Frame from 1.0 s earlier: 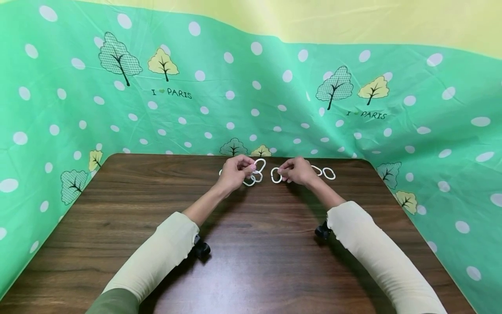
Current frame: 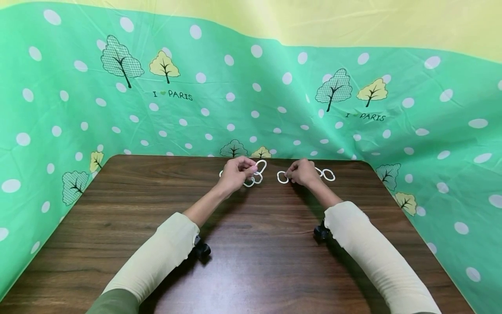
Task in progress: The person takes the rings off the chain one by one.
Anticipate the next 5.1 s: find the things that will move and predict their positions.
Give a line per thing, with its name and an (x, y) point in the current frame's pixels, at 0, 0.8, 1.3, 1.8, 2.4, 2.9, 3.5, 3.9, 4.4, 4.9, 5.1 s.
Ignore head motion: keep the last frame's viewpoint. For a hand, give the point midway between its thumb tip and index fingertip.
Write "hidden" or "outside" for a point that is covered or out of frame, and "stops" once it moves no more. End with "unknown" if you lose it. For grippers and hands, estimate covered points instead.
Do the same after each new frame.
white plastic ring: (257, 178) (257, 178) (257, 178) (256, 178) (257, 175) (257, 173) (258, 169) stops
right hand: (294, 175) (286, 167) (279, 166) (272, 165) (272, 163) (273, 161) (273, 159) (273, 158) (274, 159) stops

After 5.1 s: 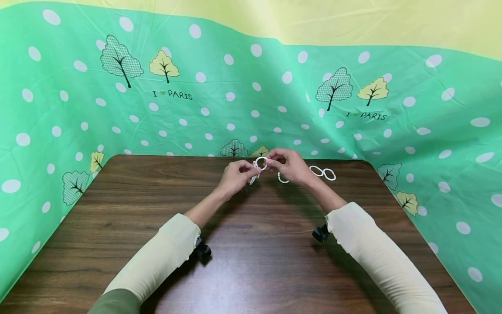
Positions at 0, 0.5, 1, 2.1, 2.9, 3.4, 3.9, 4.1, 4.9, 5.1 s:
white plastic ring: (261, 163) (259, 164) (258, 164) (268, 162) (272, 178) stops
right hand: (273, 162) (272, 163) (270, 163) (280, 159) (283, 175) (284, 173) (274, 165) (270, 164) stops

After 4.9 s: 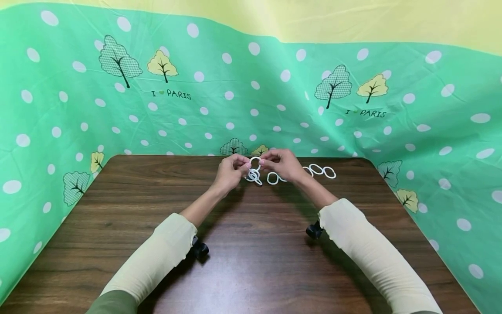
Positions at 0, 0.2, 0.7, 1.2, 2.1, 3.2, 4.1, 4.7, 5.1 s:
white plastic ring chain: (253, 176) (254, 176) (255, 177) (254, 180) (250, 178) (261, 183) (258, 182) stops
left hand: (258, 164) (258, 164) (261, 171) (268, 178) (260, 170) (260, 171) (260, 171) (261, 174) (262, 176)

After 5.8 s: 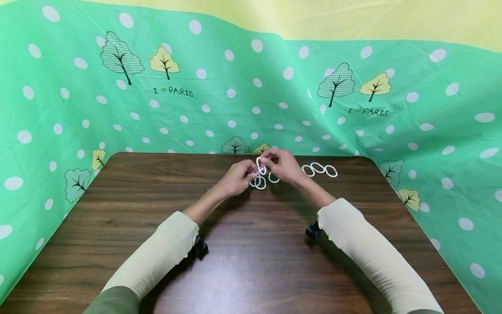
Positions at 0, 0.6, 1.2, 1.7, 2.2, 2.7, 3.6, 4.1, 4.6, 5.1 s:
white plastic ring: (260, 163) (262, 167) (262, 176) stops
white plastic ring: (260, 169) (246, 157) (247, 155) stops
white plastic ring chain: (258, 181) (248, 176) (245, 174) (245, 174) (250, 175) (248, 175) (254, 174) (248, 178) (244, 172) (244, 170)
left hand: (264, 175) (254, 161) (253, 157) (254, 157) (253, 156) (250, 155) (255, 169) (251, 165) stops
right hand: (268, 161) (274, 164) (273, 173) (271, 165) (260, 155) stops

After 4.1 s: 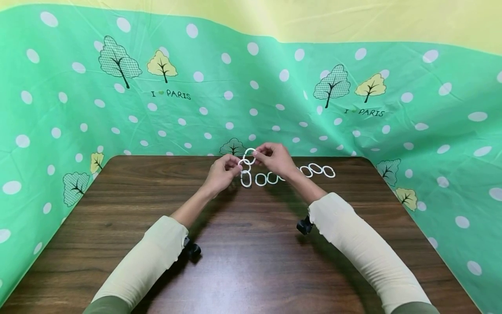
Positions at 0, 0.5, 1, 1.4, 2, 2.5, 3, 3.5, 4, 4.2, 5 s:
white plastic ring: (249, 156) (250, 155) (247, 155) (245, 156) (244, 158) (244, 157) (248, 155) (255, 154) (264, 160) (265, 163) (265, 167)
right hand: (261, 154) (261, 153) (258, 154) (256, 155) (254, 156) (255, 155) (259, 153) (267, 150) (275, 156) (276, 158) (275, 163)

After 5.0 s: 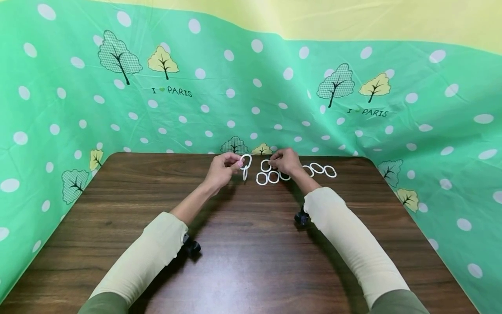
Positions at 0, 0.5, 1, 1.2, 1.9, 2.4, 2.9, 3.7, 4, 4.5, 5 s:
white plastic ring: (246, 161) (246, 161) (247, 162) (248, 162) (247, 160) (249, 160) (250, 162) (249, 163) (249, 163) (251, 169) (248, 178)
white plastic ring chain: (245, 174) (246, 172) (246, 172) (249, 174) (247, 172) (249, 172) (247, 171) (244, 172) (245, 172) (237, 173) (234, 177)
left hand: (250, 162) (250, 162) (251, 162) (253, 162) (255, 168) (254, 167) (253, 165) (251, 165) (252, 165) (244, 167) (239, 172)
right hand: (277, 162) (271, 157) (261, 158) (259, 160) (257, 159) (258, 159) (259, 160) (257, 160) (258, 160) (259, 166) (258, 176)

